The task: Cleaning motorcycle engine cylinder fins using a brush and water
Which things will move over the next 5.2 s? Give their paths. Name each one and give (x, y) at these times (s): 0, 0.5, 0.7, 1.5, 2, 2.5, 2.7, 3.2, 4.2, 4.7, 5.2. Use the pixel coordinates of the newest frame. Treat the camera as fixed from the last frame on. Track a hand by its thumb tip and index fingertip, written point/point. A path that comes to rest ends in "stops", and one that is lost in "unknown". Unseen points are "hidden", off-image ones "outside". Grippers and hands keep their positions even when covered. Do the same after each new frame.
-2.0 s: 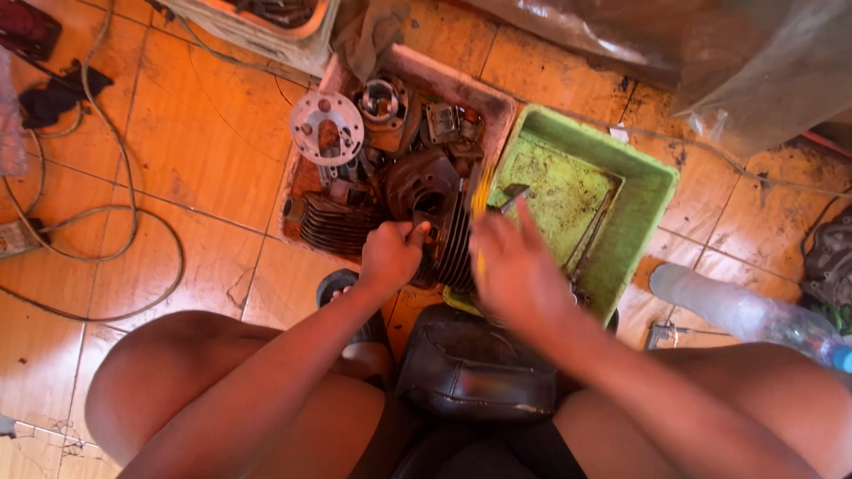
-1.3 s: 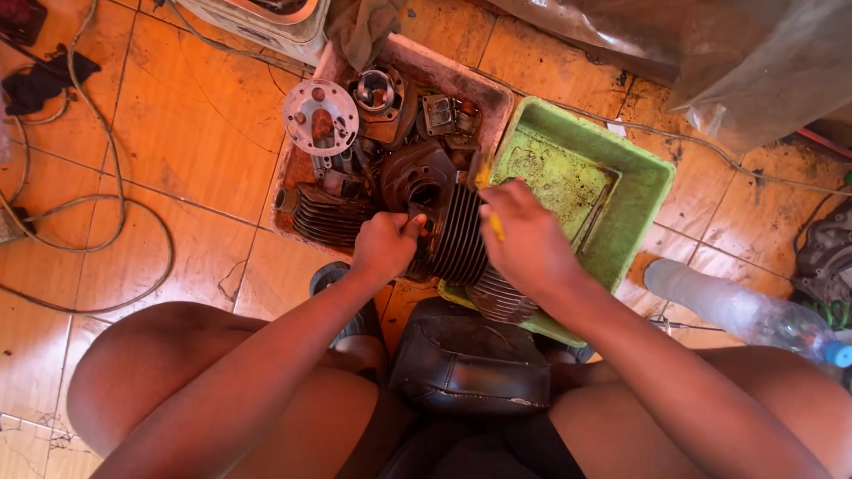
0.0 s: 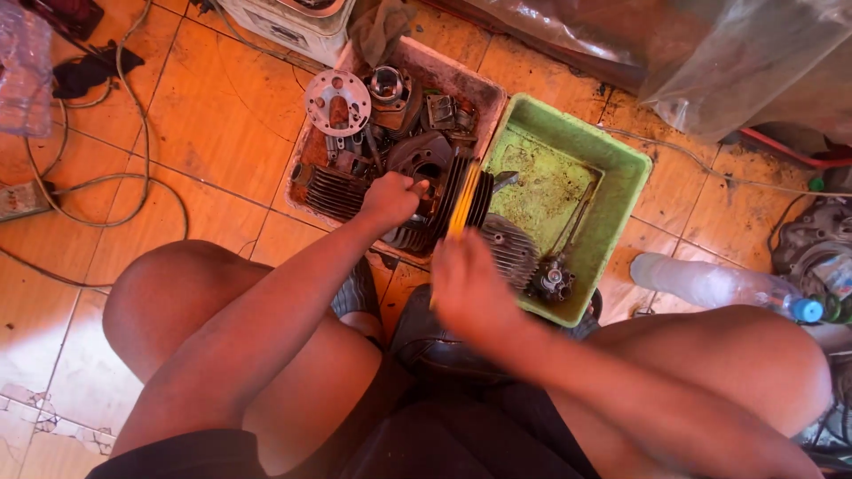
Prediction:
yellow-handled wire brush: (458, 226) (444, 257) (466, 179) (489, 277) (471, 266) (423, 140) (424, 172) (441, 150) (424, 165) (470, 227) (471, 217)
right hand: (452, 261)/(437, 249) (423, 301)/(420, 286) (455, 212)/(456, 202) (509, 300)/(500, 290) (486, 263)/(471, 267) (397, 77)/(415, 93) (408, 111)/(415, 135) (430, 75)/(437, 110) (410, 120)/(416, 141) (472, 235)/(463, 222) (475, 214)/(477, 212)

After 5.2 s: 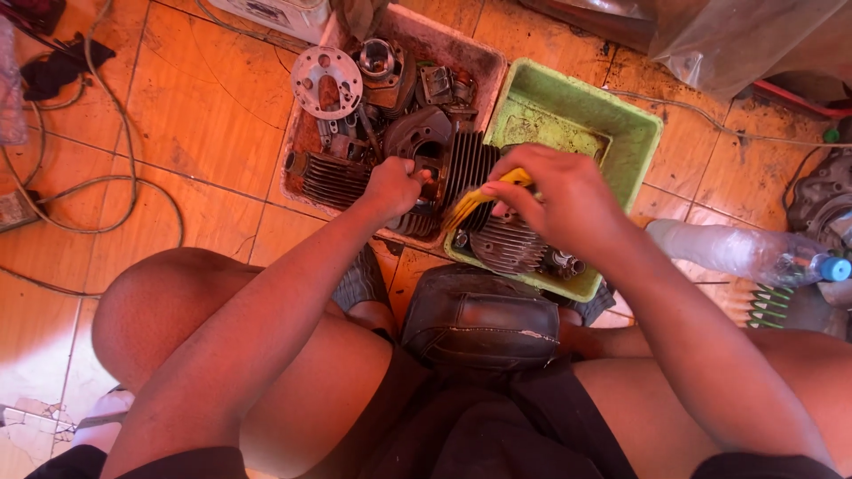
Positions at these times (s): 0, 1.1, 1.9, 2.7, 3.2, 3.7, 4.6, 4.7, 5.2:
yellow-handled wire brush: (485, 194) (459, 219) (459, 208) (450, 215) (448, 223) (456, 203) (461, 217) (476, 196) (545, 182)
left hand: (430, 171)/(413, 169) (425, 169)/(413, 189) stops
right hand: (488, 191)/(490, 188) (454, 204)/(461, 205) (466, 198)/(476, 196) (444, 201)/(455, 201) (441, 210)/(452, 206) (452, 184)/(466, 180) (454, 205)/(463, 201) (480, 181)/(490, 175) (581, 179)/(583, 145)

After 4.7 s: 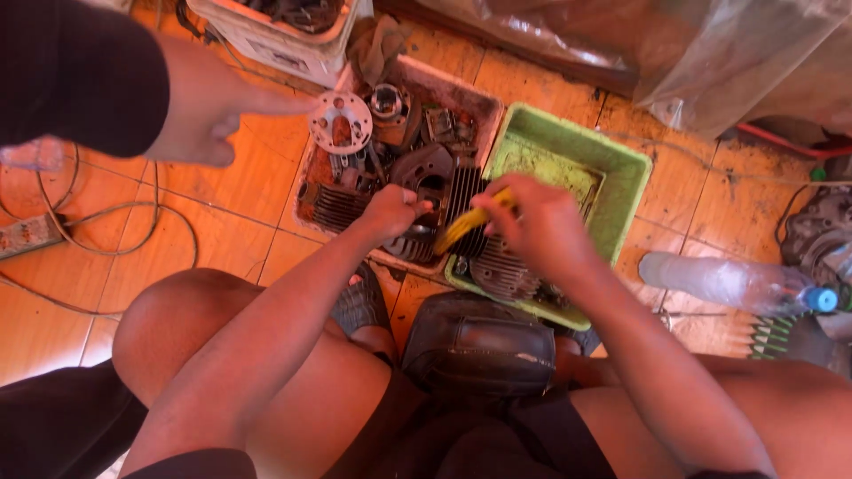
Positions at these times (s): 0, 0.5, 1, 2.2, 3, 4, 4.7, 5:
yellow-handled wire brush: (473, 220) (534, 207) (497, 259) (482, 179) (485, 175) (469, 245) (489, 172) (535, 139)
dark finned engine cylinder: (463, 200) (463, 216) (463, 213) (457, 209) (455, 210) (461, 214) stops
left hand: (427, 203)/(415, 221) (428, 202)/(417, 219) (430, 195)/(416, 196) (432, 203)/(420, 201) (429, 203)/(415, 205) (431, 202)/(408, 221) (427, 205)/(415, 200) (431, 196)/(423, 215)
right hand: (476, 206)/(485, 201) (566, 205)/(567, 174) (507, 301)/(515, 259) (480, 236)/(487, 199) (481, 223)/(491, 183) (465, 303)/(473, 252) (516, 209)/(508, 193) (572, 156)/(548, 142)

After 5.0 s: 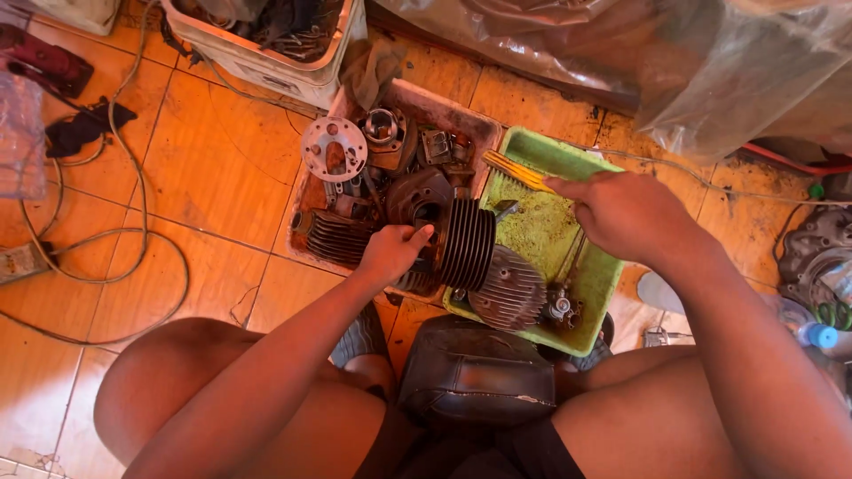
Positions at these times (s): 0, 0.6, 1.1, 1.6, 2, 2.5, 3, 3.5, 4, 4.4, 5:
yellow-handled wire brush: (537, 181) (484, 183) (508, 181) (454, 184) (529, 131) (479, 187) (485, 175) (456, 197) (449, 198) (457, 184) (468, 210)
dark finned engine cylinder: (462, 245) (460, 247) (457, 245) (462, 250) (462, 247) (460, 246) (459, 246) (447, 248) (475, 229) (477, 222) (455, 233)
left hand: (429, 225)/(420, 241) (424, 235)/(424, 260) (423, 230)/(416, 259) (427, 234)/(427, 260) (427, 232)/(422, 259) (425, 232)/(423, 261) (426, 232)/(419, 262) (429, 229)/(414, 256) stops
right hand: (575, 202)/(549, 183) (511, 187)/(494, 182) (526, 183)/(511, 185) (492, 193)/(492, 199) (558, 153)/(547, 133) (498, 199)/(506, 201) (507, 183)/(521, 193) (485, 240)/(483, 234) (437, 238)/(447, 239) (440, 225)/(450, 222) (469, 258)/(474, 238)

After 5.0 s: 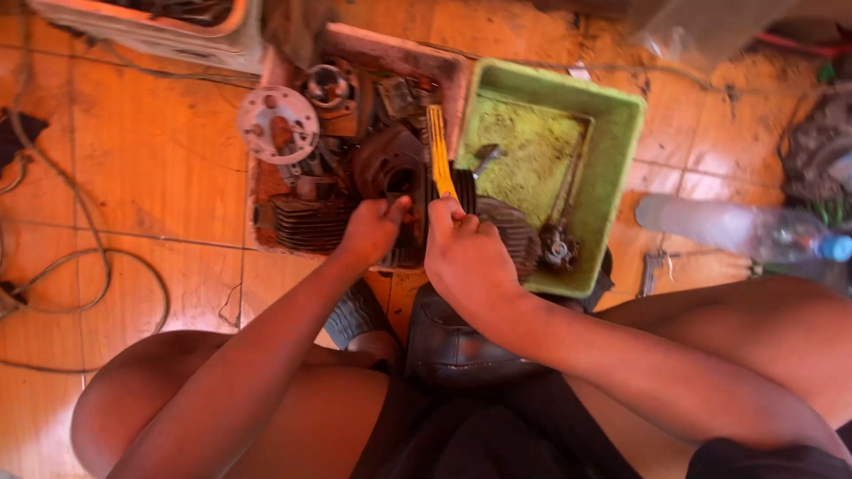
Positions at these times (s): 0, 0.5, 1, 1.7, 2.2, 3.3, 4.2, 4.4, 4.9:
yellow-handled wire brush: (443, 180) (486, 272) (486, 282) (473, 215) (505, 251) (482, 188) (464, 210) (475, 237) (472, 295)
dark finned engine cylinder: (437, 197) (426, 196) (414, 198) (409, 191) (412, 192) (438, 201) (423, 200) (434, 204) (445, 213)
left hand: (407, 198)/(394, 229) (388, 187)/(395, 211) (382, 180)/(387, 201) (384, 179)/(380, 199) (383, 181)/(381, 201) (401, 181)/(397, 206) (402, 177)/(393, 200) (404, 179)/(401, 204) (404, 196)/(417, 219)
right hand: (453, 234)/(455, 210) (534, 326)/(508, 288) (502, 337)/(494, 300) (471, 276)/(478, 228) (507, 309)/(505, 258) (498, 246)/(480, 198) (451, 277)/(458, 225) (487, 313)/(480, 251) (486, 354)/(477, 314)

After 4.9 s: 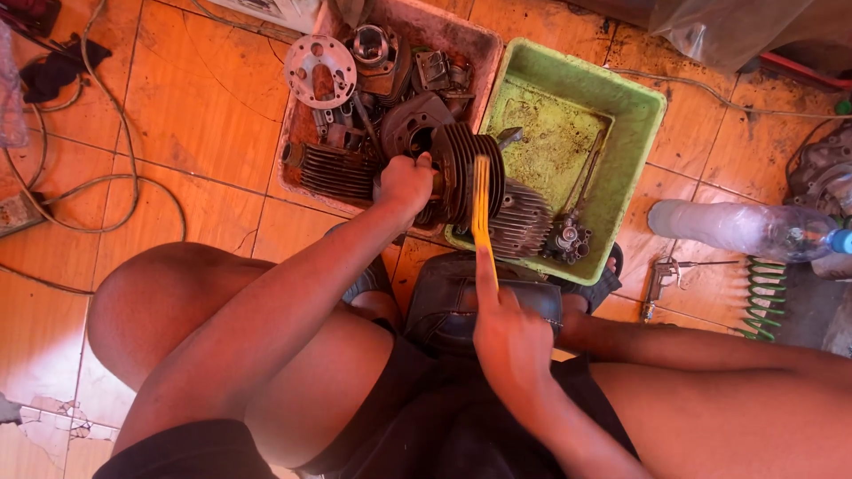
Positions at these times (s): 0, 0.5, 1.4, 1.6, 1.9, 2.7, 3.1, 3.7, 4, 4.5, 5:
yellow-handled wire brush: (482, 234) (480, 208) (480, 155) (462, 127) (481, 175) (520, 93) (563, 71) (575, 78) (545, 132) (510, 119) (498, 119)
dark finned engine cylinder: (463, 174) (463, 176) (468, 179) (461, 179) (458, 179) (463, 184) (494, 162) (467, 164) (459, 149) (458, 157) (455, 157)
left hand: (427, 152)/(436, 178) (422, 157)/(430, 184) (429, 158)/(432, 185) (432, 162)/(431, 186) (445, 225)/(412, 198) (431, 216)/(409, 221) (478, 169)/(455, 184) (434, 129)/(418, 161) (414, 123)/(428, 151) (412, 129)/(423, 156) (413, 129)/(423, 157)
right hand: (488, 297)/(485, 249) (494, 263)/(479, 219) (528, 178)/(486, 154) (494, 175)/(469, 143) (515, 217)/(489, 178) (532, 130)/(525, 96) (575, 104)/(574, 70) (582, 114)/(583, 72) (576, 165)/(555, 129) (542, 151)/(527, 123) (527, 161)/(510, 132)

